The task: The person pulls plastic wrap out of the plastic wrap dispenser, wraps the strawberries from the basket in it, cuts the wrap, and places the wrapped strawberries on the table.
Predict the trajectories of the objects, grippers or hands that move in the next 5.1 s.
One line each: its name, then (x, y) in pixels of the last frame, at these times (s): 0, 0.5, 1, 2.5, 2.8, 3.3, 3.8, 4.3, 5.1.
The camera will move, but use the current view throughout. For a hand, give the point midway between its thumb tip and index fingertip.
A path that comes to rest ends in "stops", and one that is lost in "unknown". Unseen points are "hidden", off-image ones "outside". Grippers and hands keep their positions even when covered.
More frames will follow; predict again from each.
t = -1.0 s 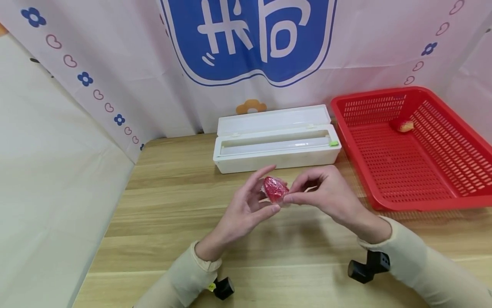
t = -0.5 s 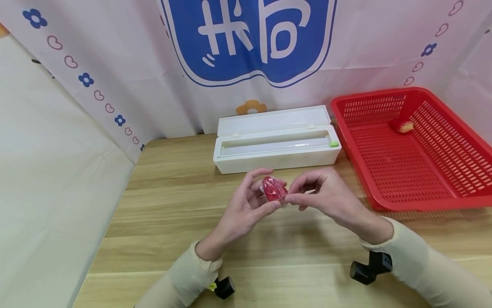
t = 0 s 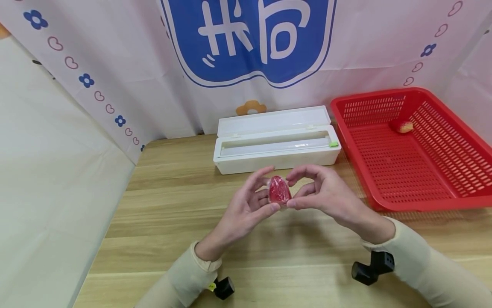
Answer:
plastic-wrapped strawberry: (279, 191) (287, 187) (289, 191) (282, 202) (282, 203) (280, 202) (279, 201) (282, 202) (259, 184)
left hand: (272, 188) (269, 188) (272, 191) (271, 191) (269, 194) (269, 194) (269, 193) (272, 197) (250, 177)
right hand: (279, 192) (279, 190) (282, 192) (279, 194) (280, 191) (278, 191) (274, 190) (275, 195) (279, 167)

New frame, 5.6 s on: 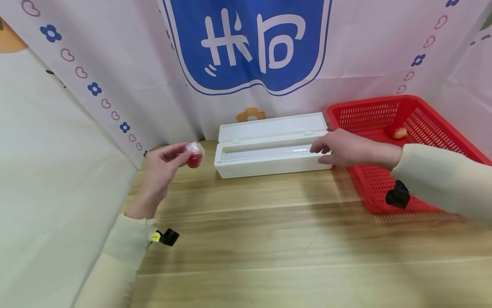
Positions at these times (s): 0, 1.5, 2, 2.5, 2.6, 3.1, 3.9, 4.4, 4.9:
plastic-wrapped strawberry: (194, 155) (174, 178) stops
left hand: (185, 149) (164, 170) (161, 170) (155, 166) (155, 163) (180, 143) (233, 148) (239, 153) (237, 153)
right hand: (307, 158) (307, 167) (307, 167) (307, 168) (308, 168) (308, 168) (309, 151) (307, 149) (305, 148)

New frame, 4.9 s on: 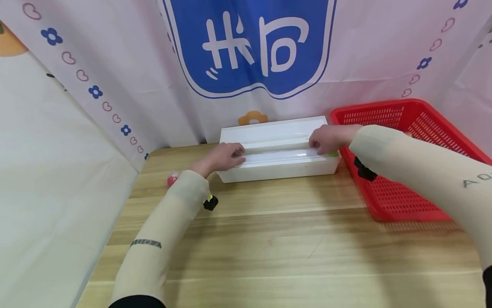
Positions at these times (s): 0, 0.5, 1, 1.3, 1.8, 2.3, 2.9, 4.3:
white plastic wrap dispenser: (278, 156) (278, 156) (277, 159) (277, 157) (278, 153) (279, 157) (280, 163) (281, 167)
clear plastic wrap sheet: (279, 155) (278, 151) (276, 146) (276, 142) (276, 130) (277, 135) (277, 131) (278, 106)
left hand: (239, 157) (233, 153) (229, 142) (227, 135) (224, 122) (222, 122) (214, 108) (197, 61)
right hand: (308, 152) (307, 144) (309, 134) (310, 125) (315, 109) (319, 111) (323, 93) (342, 36)

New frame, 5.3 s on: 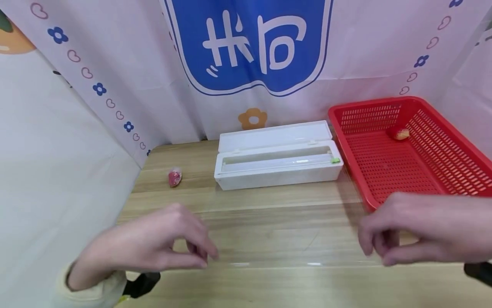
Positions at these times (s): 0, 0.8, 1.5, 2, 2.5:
clear plastic wrap sheet: (284, 214) (286, 228) (290, 229) stops
left hand: (205, 261) (231, 295) (233, 287) stops
right hand: (371, 255) (350, 292) (357, 302) (357, 291) (384, 161)

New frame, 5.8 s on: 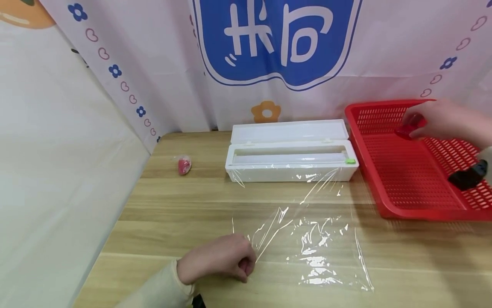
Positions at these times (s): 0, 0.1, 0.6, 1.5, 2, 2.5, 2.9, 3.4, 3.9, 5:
red strawberry with yellow end: (411, 130) (411, 128) (353, 173) (294, 244) (293, 247) (294, 248) (294, 248) (295, 250) (294, 247) (293, 245)
clear plastic wrap sheet: (298, 228) (298, 227) (299, 227) (297, 223) (297, 223) (296, 223) (296, 220) (295, 217) stops
left hand: (238, 278) (237, 278) (239, 278) (236, 281) (236, 277) (236, 270) (243, 264) (247, 247) (243, 238) (268, 230)
right hand: (401, 133) (401, 133) (345, 178) (287, 246) (284, 250) (284, 250) (283, 250) (285, 256) (288, 247) (289, 240)

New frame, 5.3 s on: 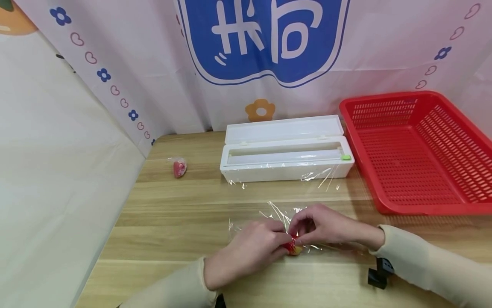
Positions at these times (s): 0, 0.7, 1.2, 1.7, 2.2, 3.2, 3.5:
red strawberry with yellow end: (292, 247) (292, 246) (292, 247) (291, 245) (287, 243) (287, 234) (287, 232)
clear plastic wrap sheet: (290, 211) (289, 212) (288, 212) (287, 210) (286, 209) (286, 202) (286, 201)
left hand: (284, 247) (288, 246) (287, 246) (286, 245) (284, 243) (281, 237) (281, 235)
right hand: (285, 239) (304, 245) (334, 258) (315, 251) (291, 250) (287, 233) (286, 231)

